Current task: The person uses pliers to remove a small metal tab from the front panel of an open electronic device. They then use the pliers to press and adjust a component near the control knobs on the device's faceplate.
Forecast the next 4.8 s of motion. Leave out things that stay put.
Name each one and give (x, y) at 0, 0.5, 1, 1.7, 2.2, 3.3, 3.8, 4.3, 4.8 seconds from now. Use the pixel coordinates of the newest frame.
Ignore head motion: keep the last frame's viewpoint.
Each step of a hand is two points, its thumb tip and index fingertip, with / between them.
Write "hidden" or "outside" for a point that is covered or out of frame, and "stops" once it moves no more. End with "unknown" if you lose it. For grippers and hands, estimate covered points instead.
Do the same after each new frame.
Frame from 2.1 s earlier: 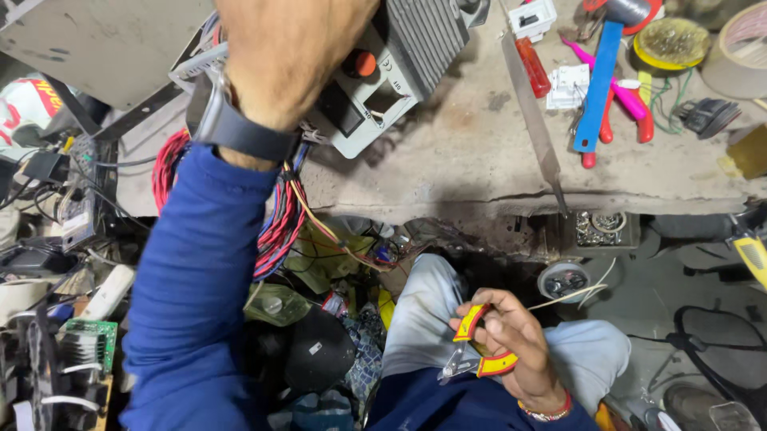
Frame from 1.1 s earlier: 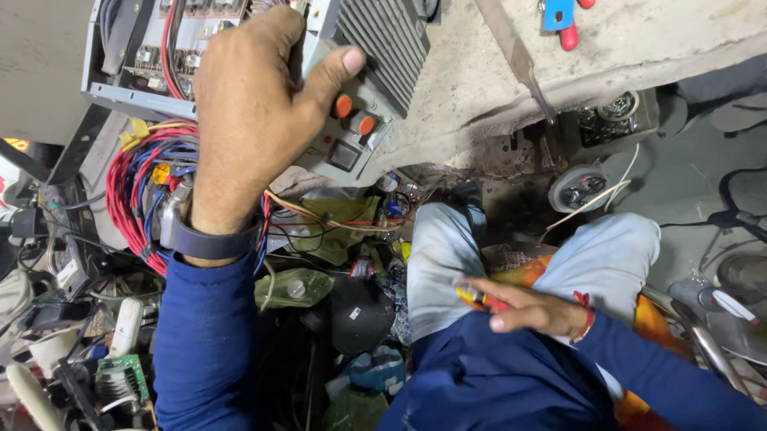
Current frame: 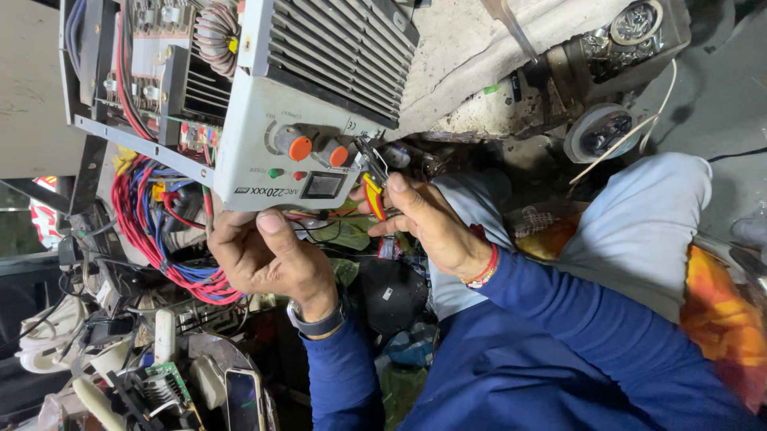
red and yellow handled pliers: (375, 180) (382, 179) (392, 171) (391, 173) (383, 171) (393, 164) (388, 170) stops
open grey welding machine: (246, 81) (254, 67) (269, 53) (264, 55) (256, 52) (266, 40) (266, 40) (260, 51) (256, 56)
left hand: (269, 217)/(251, 216) (312, 200)/(281, 199) (363, 175)/(289, 166) (352, 185)/(319, 193) (335, 195)/(291, 187) (347, 200)/(333, 199) (208, 175)/(165, 170) (270, 71)/(245, 28) (295, 83)/(277, 48)
right hand: (400, 179)/(361, 192) (409, 175)/(362, 194) (413, 165)/(366, 184) (362, 192)/(354, 196) (360, 184)/(361, 201) (379, 181)/(364, 176) (361, 199)/(362, 203) (373, 218)/(363, 204) (375, 211)/(361, 195)

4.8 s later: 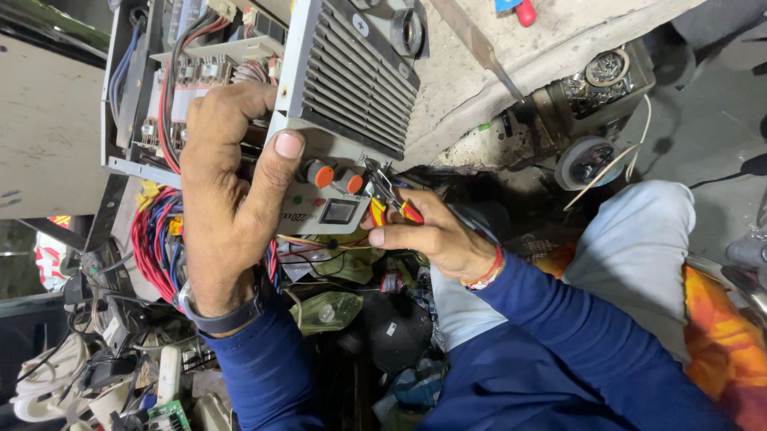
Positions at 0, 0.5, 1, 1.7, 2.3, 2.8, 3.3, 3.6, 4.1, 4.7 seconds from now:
red and yellow handled pliers: (387, 201) (393, 206) (394, 209) (392, 213) (393, 211) (405, 216) (425, 213) (428, 212) (400, 216) (398, 211)
left hand: (300, 130)/(286, 101) (313, 144)/(308, 109) (311, 154)/(308, 115) (303, 161)/(298, 112) (304, 159)/(297, 113) (315, 162)/(310, 109) (317, 159)/(316, 109) (317, 157)/(316, 104) (308, 157)/(304, 110) (308, 149)/(300, 99)
right hand: (379, 237)/(366, 222) (376, 239)/(375, 228) (374, 239)/(361, 210) (380, 248)/(377, 246) (380, 243)/(378, 248) (395, 250)/(391, 243) (423, 259)/(425, 253) (415, 238)/(408, 245) (416, 191)/(375, 212) (378, 224)/(374, 227)

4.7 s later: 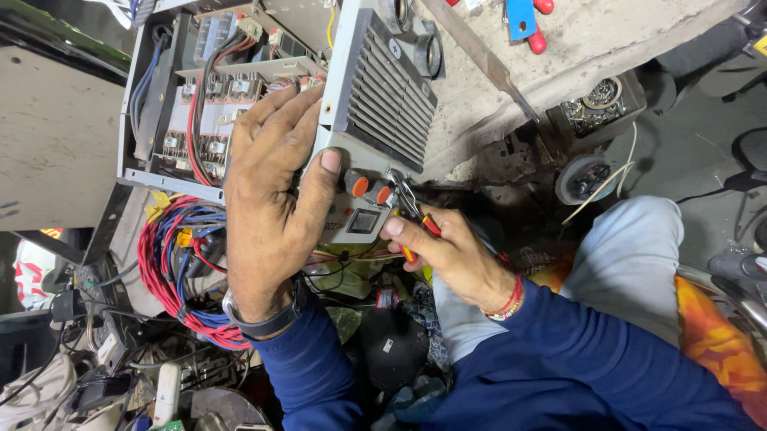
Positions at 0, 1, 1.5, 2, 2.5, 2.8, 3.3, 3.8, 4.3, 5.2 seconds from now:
red and yellow handled pliers: (411, 215) (409, 213) (408, 216) (406, 215) (408, 216) (413, 220) (407, 221) (427, 227) (463, 258) (415, 216)
left hand: (337, 150)/(330, 103) (338, 149)/(333, 100) (337, 158)/(338, 108) (332, 164)/(330, 108) (336, 166)/(336, 117) (332, 163)/(330, 113) (272, 186)/(244, 150) (407, 242)/(401, 228) (436, 246)/(429, 234) (363, 250)/(354, 243)
right hand: (393, 228)/(386, 233) (396, 252)/(389, 236) (392, 253)/(391, 245) (406, 254)/(388, 234) (394, 252)/(390, 241) (415, 256)/(388, 232) (409, 230)/(385, 217) (424, 259)/(403, 232) (491, 275)/(435, 253) (425, 213)/(400, 240)

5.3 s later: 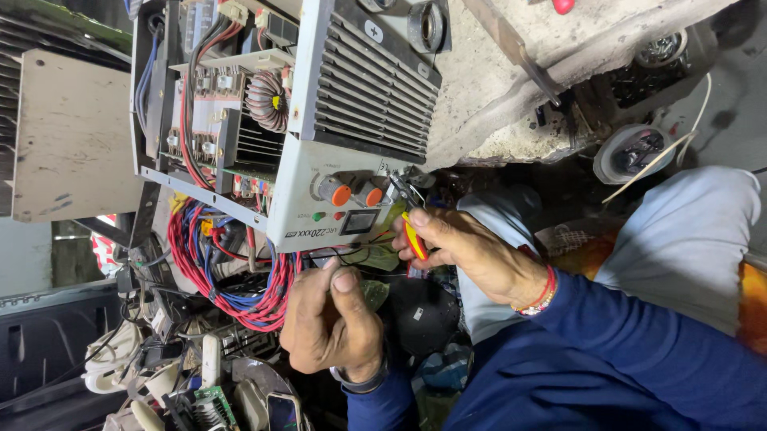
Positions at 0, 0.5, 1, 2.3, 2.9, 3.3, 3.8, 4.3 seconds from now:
open grey welding machine: (282, 120) (282, 120) (282, 120) (282, 122) (281, 127) (277, 126) (275, 121) (267, 128)
left hand: (336, 267)/(327, 258) (258, 260)/(241, 254) (290, 203)/(270, 177) (388, 222)/(289, 220) (394, 216)/(288, 209) (386, 216)/(284, 211) (386, 230)/(281, 210) (421, 253)/(265, 215)
right hand: (422, 212)/(396, 236) (419, 211)/(397, 240) (397, 220)/(396, 251) (406, 256)/(395, 239) (403, 260)/(381, 248) (405, 260)/(385, 248) (395, 273)/(380, 257) (390, 260)/(390, 246)

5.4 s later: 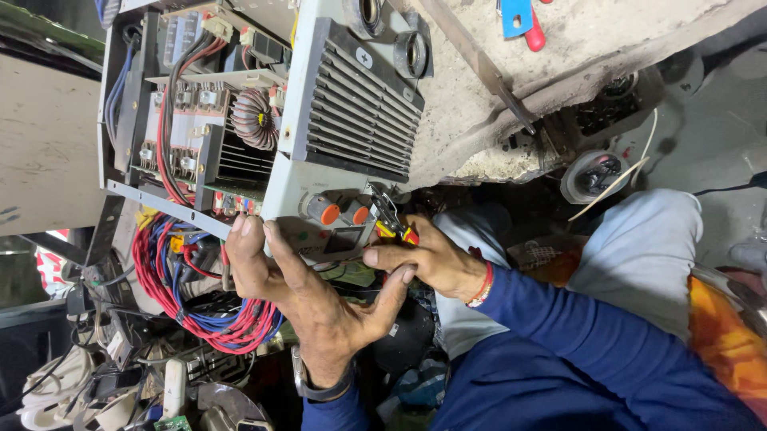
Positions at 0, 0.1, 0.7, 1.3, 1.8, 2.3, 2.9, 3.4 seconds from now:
red and yellow handled pliers: (392, 223) (396, 220) (399, 212) (402, 210) (393, 208) (396, 196) (444, 258) (425, 237)
open grey welding machine: (266, 129) (268, 126) (278, 124) (279, 121) (276, 118) (280, 110) (257, 142) (240, 169)
left hand: (410, 263)/(264, 223) (409, 261)/(266, 221) (414, 277)/(290, 223) (405, 249)/(277, 212) (401, 271)/(287, 227) (395, 268)/(301, 227) (341, 270)/(253, 261) (313, 250)/(270, 257)
right hand: (374, 256)/(375, 256) (394, 254)/(383, 251) (393, 234)/(386, 246) (408, 240)/(383, 240) (393, 223)/(380, 234) (382, 209)/(387, 233) (444, 285)/(438, 244) (417, 263)/(402, 228)

